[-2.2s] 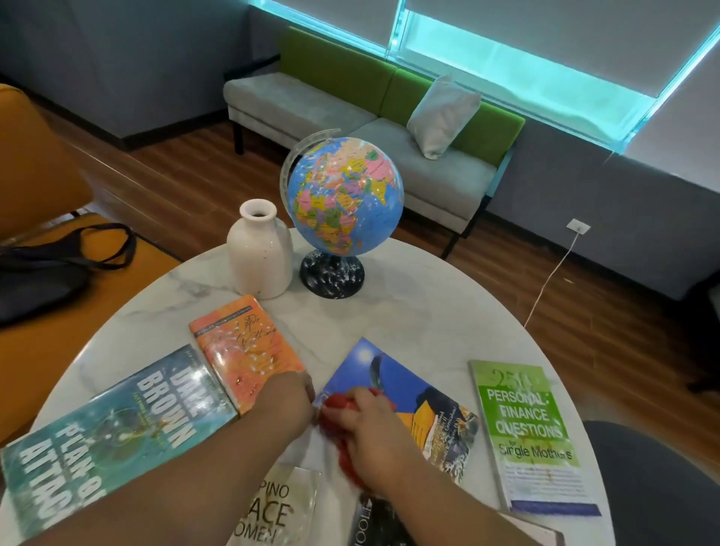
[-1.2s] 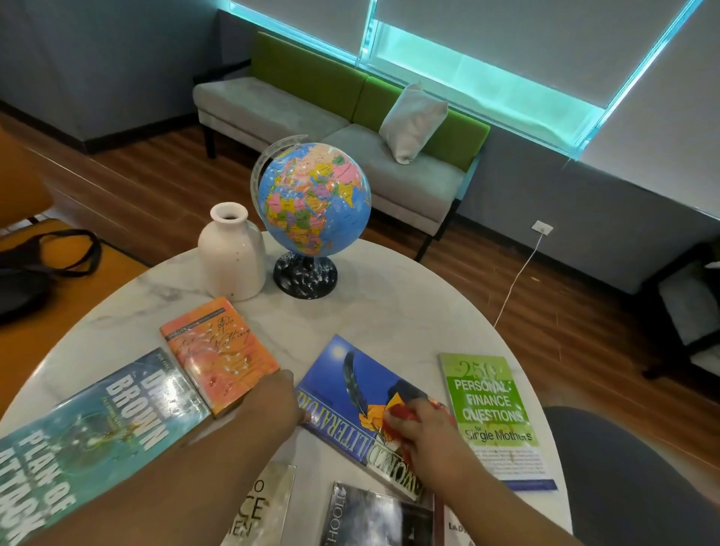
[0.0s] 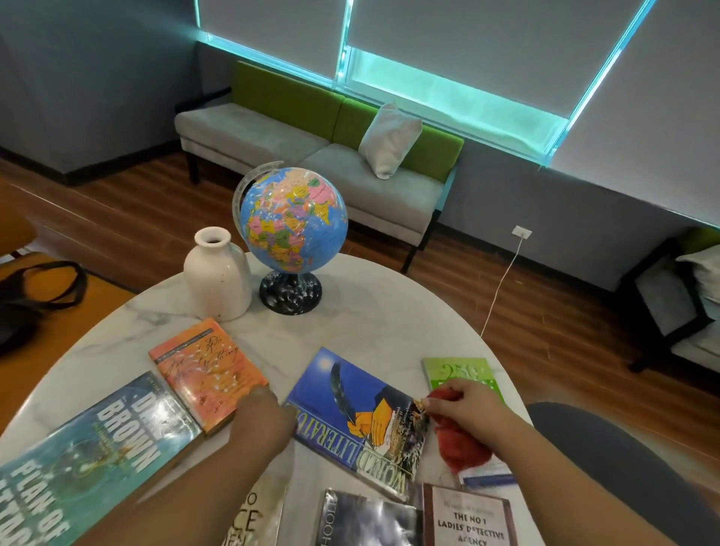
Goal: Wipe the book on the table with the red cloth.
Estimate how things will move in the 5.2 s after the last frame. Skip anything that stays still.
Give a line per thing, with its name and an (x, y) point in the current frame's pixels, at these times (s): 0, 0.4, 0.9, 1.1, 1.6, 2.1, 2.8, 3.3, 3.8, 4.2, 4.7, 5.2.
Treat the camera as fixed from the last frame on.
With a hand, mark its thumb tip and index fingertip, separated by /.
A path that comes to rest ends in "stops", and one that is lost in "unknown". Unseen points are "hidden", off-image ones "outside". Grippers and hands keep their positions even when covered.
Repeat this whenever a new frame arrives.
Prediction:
red cloth: (458, 439) (433, 467) (425, 476) (412, 483) (435, 474) (467, 461) (438, 392) (374, 371) (414, 311) (404, 369) (387, 392) (390, 449)
blue World Literature book: (358, 420) (353, 421) (354, 416) (353, 413) (376, 396) (377, 373) (367, 391) (383, 410) (391, 398) (389, 380) (381, 362) (370, 339)
left hand: (291, 408)/(270, 406) (312, 429)/(318, 435) (337, 420)/(337, 422) (333, 413)/(337, 419) (345, 395)/(355, 398) (362, 384)/(358, 364) (337, 394)/(342, 360) (369, 398)/(380, 363) (368, 383)/(381, 347) (368, 375)/(376, 329) (365, 350)/(374, 315) (350, 322)/(352, 284)
right hand: (424, 408)/(435, 405) (428, 435)/(411, 405) (415, 434)/(397, 410) (403, 436)/(384, 406) (366, 448)/(382, 416) (416, 408)/(408, 397) (438, 354)/(452, 322) (373, 308)/(366, 283) (372, 322)/(368, 305) (421, 315)/(428, 299) (390, 333)/(390, 297) (360, 365)/(379, 327)

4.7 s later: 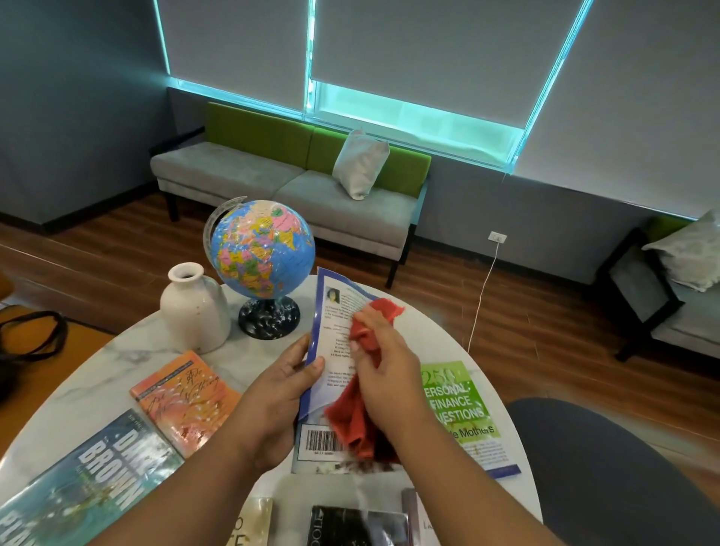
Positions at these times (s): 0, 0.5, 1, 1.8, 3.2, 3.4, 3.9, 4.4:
red cloth: (354, 400) (359, 452) (354, 451) (464, 401) (537, 492) (542, 491) (555, 507) (569, 510)
blue World Literature book: (343, 371) (331, 351) (361, 350) (352, 353) (370, 361) (370, 361) (373, 361) (384, 368)
green Personal Finance Questions book: (459, 417) (459, 417) (459, 417) (459, 417) (463, 417) (469, 412) (485, 424) (497, 431)
left hand: (329, 362)/(336, 329) (314, 337)/(313, 302) (360, 356)/(360, 323) (313, 386)/(323, 370) (430, 441)/(436, 441) (442, 442)/(442, 427) (379, 381)/(347, 344) (395, 415)/(367, 356)
right hand: (353, 344)/(351, 310) (325, 376)/(342, 339) (359, 374)/(368, 331) (473, 336)/(468, 335) (525, 449)/(511, 453) (521, 461)/(510, 456) (527, 471)/(521, 468) (541, 480)/(534, 476)

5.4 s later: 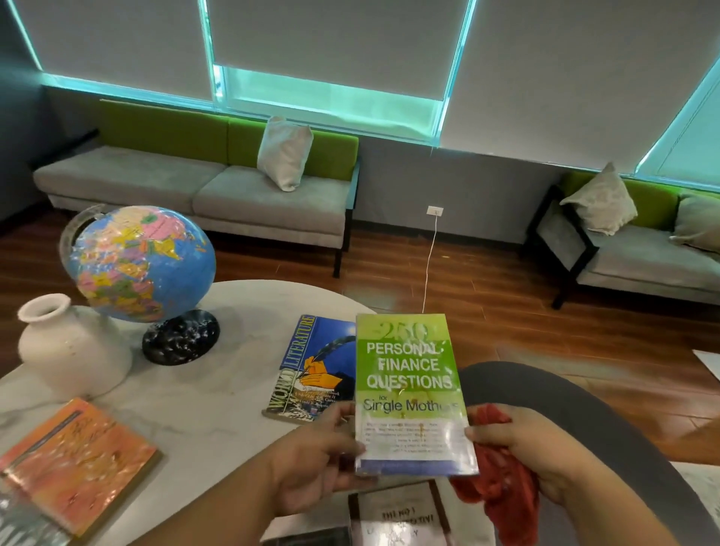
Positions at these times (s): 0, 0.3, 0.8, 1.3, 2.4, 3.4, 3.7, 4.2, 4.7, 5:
red cloth: (501, 478) (402, 476) (287, 508) (258, 492) (253, 506) (252, 510) (227, 473) (203, 493) (190, 493) (185, 498)
green Personal Finance Questions book: (409, 394) (274, 414) (156, 474) (167, 468) (171, 461) stops
left hand: (367, 457)/(373, 417) (246, 523)/(254, 437) outside/(147, 513) (141, 540)/(133, 488) (140, 536)/(139, 482) (138, 537)/(138, 479) (138, 536)/(139, 479) (140, 536)/(137, 478) (140, 537)/(140, 480) (132, 538)/(145, 479)
right hand: (468, 440)/(451, 427) (352, 424)/(345, 421) (236, 451)/(241, 450) (239, 441)/(240, 426) (227, 471)/(221, 457) (225, 462)/(226, 453) (217, 475)/(222, 468) (192, 501)/(189, 482) (181, 498)/(179, 484) (174, 502)/(171, 489)

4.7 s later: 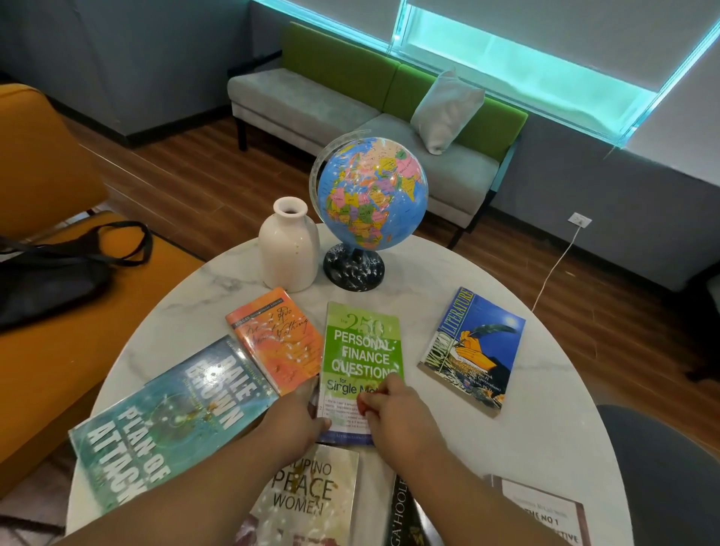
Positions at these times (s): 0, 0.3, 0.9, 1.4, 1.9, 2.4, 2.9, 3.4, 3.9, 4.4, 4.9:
red cloth: (364, 405) (360, 408) (351, 411) (348, 421) (376, 429) (405, 447) (406, 444) (391, 451) (410, 439) stops
left hand: (329, 421)/(328, 377) (323, 419)/(333, 377) (319, 425)/(335, 382) (319, 427)/(333, 395) (324, 423)/(332, 381) (324, 422)/(329, 378) (325, 419)/(329, 378) (326, 420)/(331, 377) stops
right hand: (360, 406)/(354, 393) (355, 407)/(348, 395) (349, 409)/(340, 400) (343, 433)/(328, 417) (373, 432)/(357, 422) (388, 396)/(377, 384) (383, 393)/(372, 384) (376, 422)/(361, 406) (400, 390)/(396, 366) (396, 391)/(391, 378) (390, 388)/(387, 376)

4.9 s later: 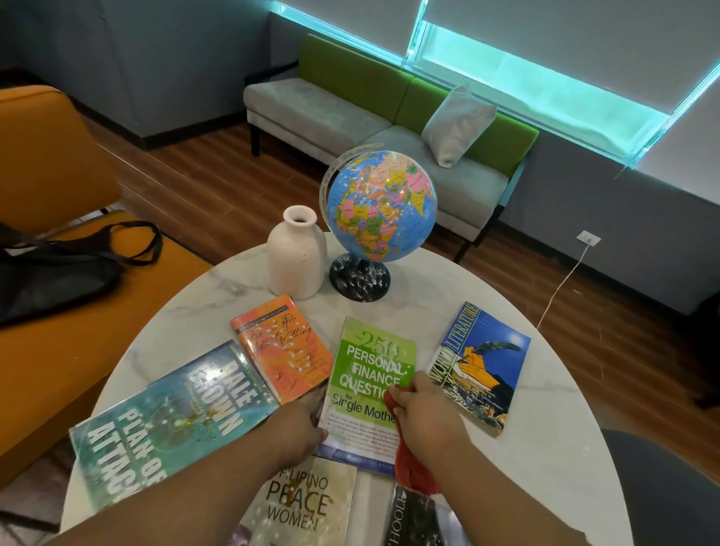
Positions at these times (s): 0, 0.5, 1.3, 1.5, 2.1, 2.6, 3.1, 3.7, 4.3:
red cloth: (408, 462) (409, 459) (396, 461) (393, 461) (381, 455) (373, 458) (367, 461) (338, 435) (364, 431)
left hand: (326, 430)/(334, 383) (325, 430)/(332, 384) (327, 430)/(335, 385) (327, 431)/(333, 385) (326, 430)/(331, 385) (324, 435)/(333, 389) (317, 447)/(332, 387) (320, 441)/(335, 387) (322, 440)/(332, 387)
right hand: (391, 401)/(389, 389) (389, 396)/(381, 382) (370, 408)/(368, 395) (370, 403)/(362, 387) (357, 402)/(355, 385) (357, 403)/(359, 393) (343, 416)/(351, 411) (339, 439)/(329, 426) (359, 430)/(350, 415)

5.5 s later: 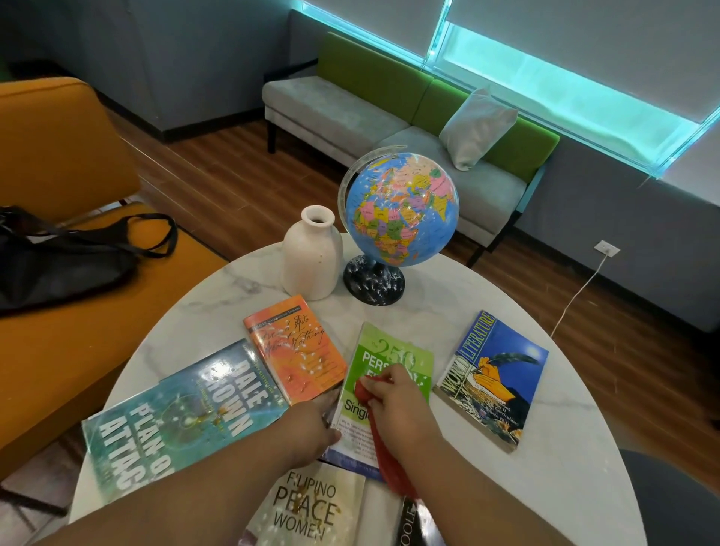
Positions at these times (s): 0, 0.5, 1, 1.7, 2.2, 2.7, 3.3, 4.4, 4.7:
red cloth: (385, 456) (377, 468) (373, 449) (431, 487) (451, 456) (446, 464) (423, 461) (431, 454) (429, 453)
green Personal Finance Questions book: (379, 403) (380, 401) (382, 403) (384, 406) (388, 380) (369, 423) (364, 429) stops
left hand: (341, 429)/(348, 385) (341, 429)/(348, 382) (341, 428)/(348, 382) (341, 430)/(351, 385) (341, 394)/(356, 374) (342, 406)/(335, 396) (335, 414)/(330, 399) stops
right hand: (366, 390)/(369, 382) (351, 406)/(355, 395) (356, 377)/(350, 368) (422, 420)/(410, 405) (461, 411)/(450, 383) (448, 415)/(433, 392) (416, 403)/(416, 398) (423, 392)/(420, 388) (417, 385)/(413, 378)

